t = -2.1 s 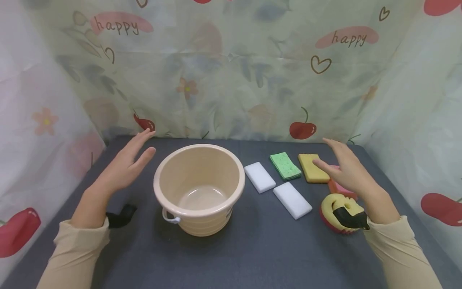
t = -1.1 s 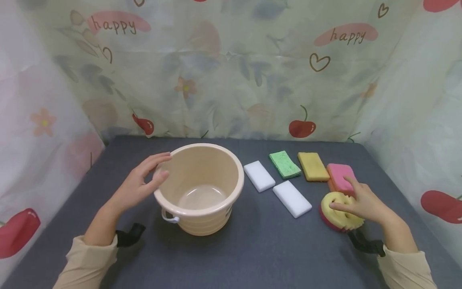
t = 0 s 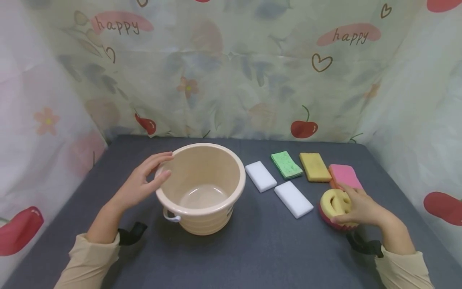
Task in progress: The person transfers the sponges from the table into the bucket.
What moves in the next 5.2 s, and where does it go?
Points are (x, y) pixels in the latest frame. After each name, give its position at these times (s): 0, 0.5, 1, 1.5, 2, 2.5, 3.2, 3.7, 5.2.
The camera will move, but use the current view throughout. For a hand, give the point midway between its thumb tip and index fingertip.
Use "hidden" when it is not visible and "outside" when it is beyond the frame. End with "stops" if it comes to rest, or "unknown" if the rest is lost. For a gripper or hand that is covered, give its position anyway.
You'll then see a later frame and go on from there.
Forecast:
round yellow smiley sponge: (339, 209) (332, 193) (325, 176) (315, 163) (303, 154) (288, 147) (265, 146) (245, 149) (212, 170)
right hand: (331, 200) (324, 185) (318, 171) (308, 160) (297, 153) (284, 148) (262, 148) (242, 154) (210, 174)

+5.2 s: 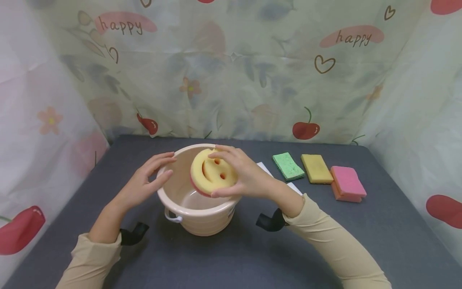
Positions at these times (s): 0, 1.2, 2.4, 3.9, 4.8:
round yellow smiley sponge: (214, 171) (208, 204) stops
right hand: (212, 174) (210, 181) (272, 159) (338, 167) (346, 175)

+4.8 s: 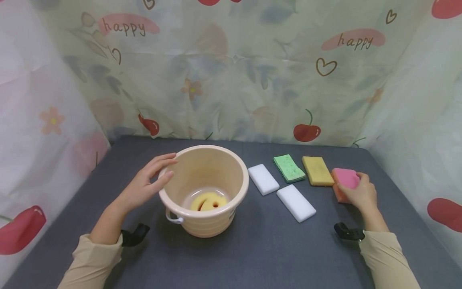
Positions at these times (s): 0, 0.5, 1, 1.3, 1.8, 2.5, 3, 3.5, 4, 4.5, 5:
pink and orange sponge stack: (349, 185) (349, 181) (347, 173) (344, 168) (338, 162) (327, 153) (317, 150) (306, 149) (294, 146) (275, 146) (257, 147)
right hand: (347, 178) (348, 174) (348, 166) (345, 162) (340, 156) (328, 149) (319, 147) (307, 146) (294, 144) (277, 145) (260, 146)

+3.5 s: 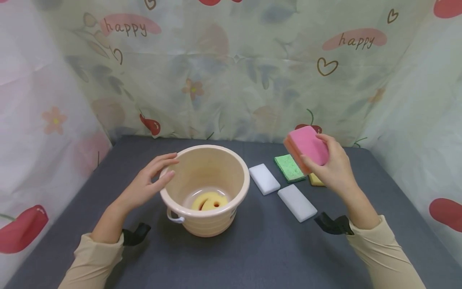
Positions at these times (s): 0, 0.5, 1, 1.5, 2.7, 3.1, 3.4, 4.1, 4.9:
pink and orange sponge stack: (307, 149) (295, 146) (276, 146) (258, 147) (221, 160) (214, 163) (213, 168) (212, 169) (210, 191)
right hand: (308, 146) (295, 144) (278, 145) (261, 146) (223, 160) (216, 163) stops

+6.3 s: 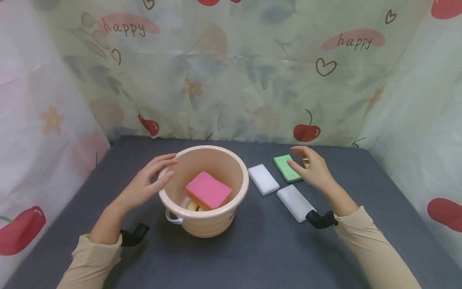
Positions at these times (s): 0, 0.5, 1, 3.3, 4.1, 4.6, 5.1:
yellow rectangular sponge: (307, 163) (307, 163) (307, 163) (321, 163) (319, 154) (316, 150) (310, 146)
right hand: (288, 156) (307, 158) (316, 166) (320, 166) (318, 158) (315, 154) (308, 152)

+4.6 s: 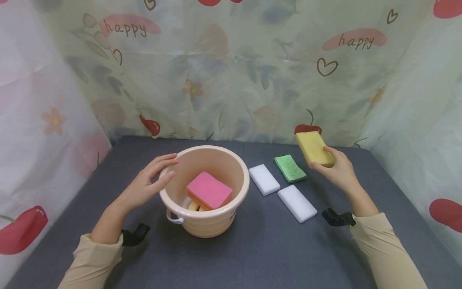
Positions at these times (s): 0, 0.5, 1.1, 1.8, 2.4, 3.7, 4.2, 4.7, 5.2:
yellow rectangular sponge: (315, 149) (308, 146) (299, 144) (287, 143) (277, 144) (243, 157) (231, 162) (217, 167) (212, 168)
right hand: (316, 154) (309, 152) (301, 151) (289, 152) (282, 153) (252, 166) (240, 171) (228, 174) (222, 174)

